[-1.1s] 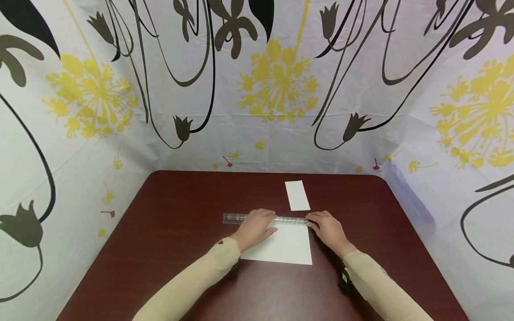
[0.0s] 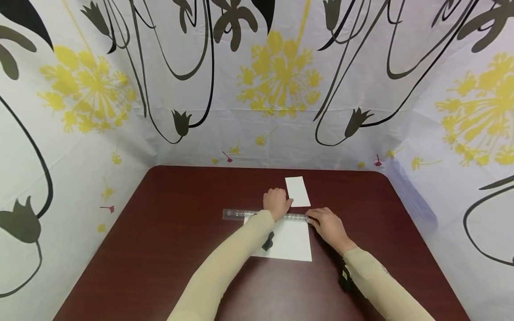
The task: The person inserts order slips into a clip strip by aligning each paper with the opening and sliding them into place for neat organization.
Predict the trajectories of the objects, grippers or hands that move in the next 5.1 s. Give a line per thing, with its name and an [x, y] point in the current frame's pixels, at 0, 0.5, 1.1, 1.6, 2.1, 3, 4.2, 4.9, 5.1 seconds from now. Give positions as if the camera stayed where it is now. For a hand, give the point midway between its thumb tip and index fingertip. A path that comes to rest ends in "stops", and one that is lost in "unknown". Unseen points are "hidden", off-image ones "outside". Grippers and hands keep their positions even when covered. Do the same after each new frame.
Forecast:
left hand: [293, 201] [293, 195] [294, 192] [294, 191] [291, 192] [281, 193] stops

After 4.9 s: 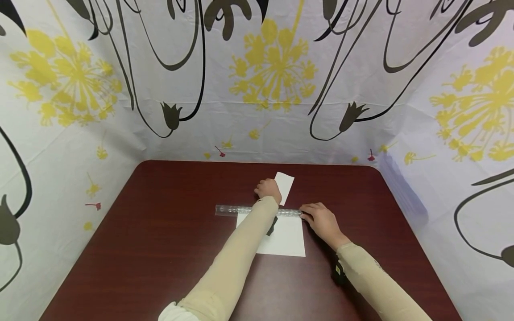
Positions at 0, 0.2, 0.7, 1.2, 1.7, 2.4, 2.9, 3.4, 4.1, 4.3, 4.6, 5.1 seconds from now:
small white paper slip: [283, 188] [283, 188] [283, 189] [282, 188] [281, 187] [281, 188] [280, 183] [281, 178] [276, 174] [273, 172] [271, 173] [262, 175]
left hand: [276, 189] [276, 189] [275, 187] [275, 188] [272, 187] [273, 189] [274, 187] [275, 182] [273, 178] [270, 175] [267, 175] [258, 178]

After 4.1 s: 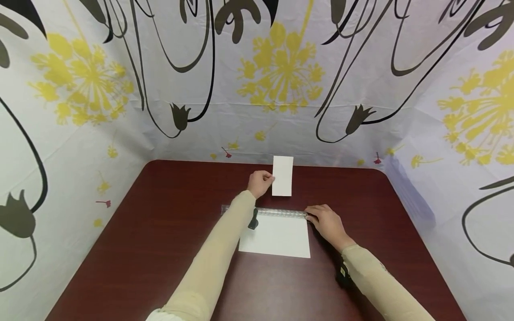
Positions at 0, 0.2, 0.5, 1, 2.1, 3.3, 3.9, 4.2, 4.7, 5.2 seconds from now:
small white paper slip: [282, 176] [279, 173] [277, 174] [268, 176] [230, 188] [211, 201] [203, 216] [203, 223] [208, 226] [211, 226]
left hand: [279, 179] [276, 176] [273, 176] [264, 179] [226, 192] [205, 205] [197, 221] [197, 228] [201, 231] [204, 230]

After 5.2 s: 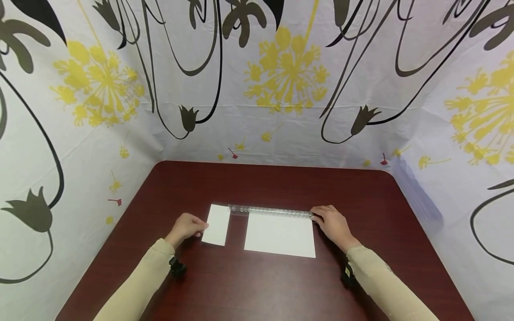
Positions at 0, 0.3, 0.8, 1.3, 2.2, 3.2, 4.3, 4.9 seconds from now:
small white paper slip: [217, 225] [219, 225] [221, 225] [224, 226] [230, 227] [234, 228] stops
left hand: [211, 228] [213, 228] [216, 229] [219, 228] [225, 228] [229, 229] [239, 233] [239, 236]

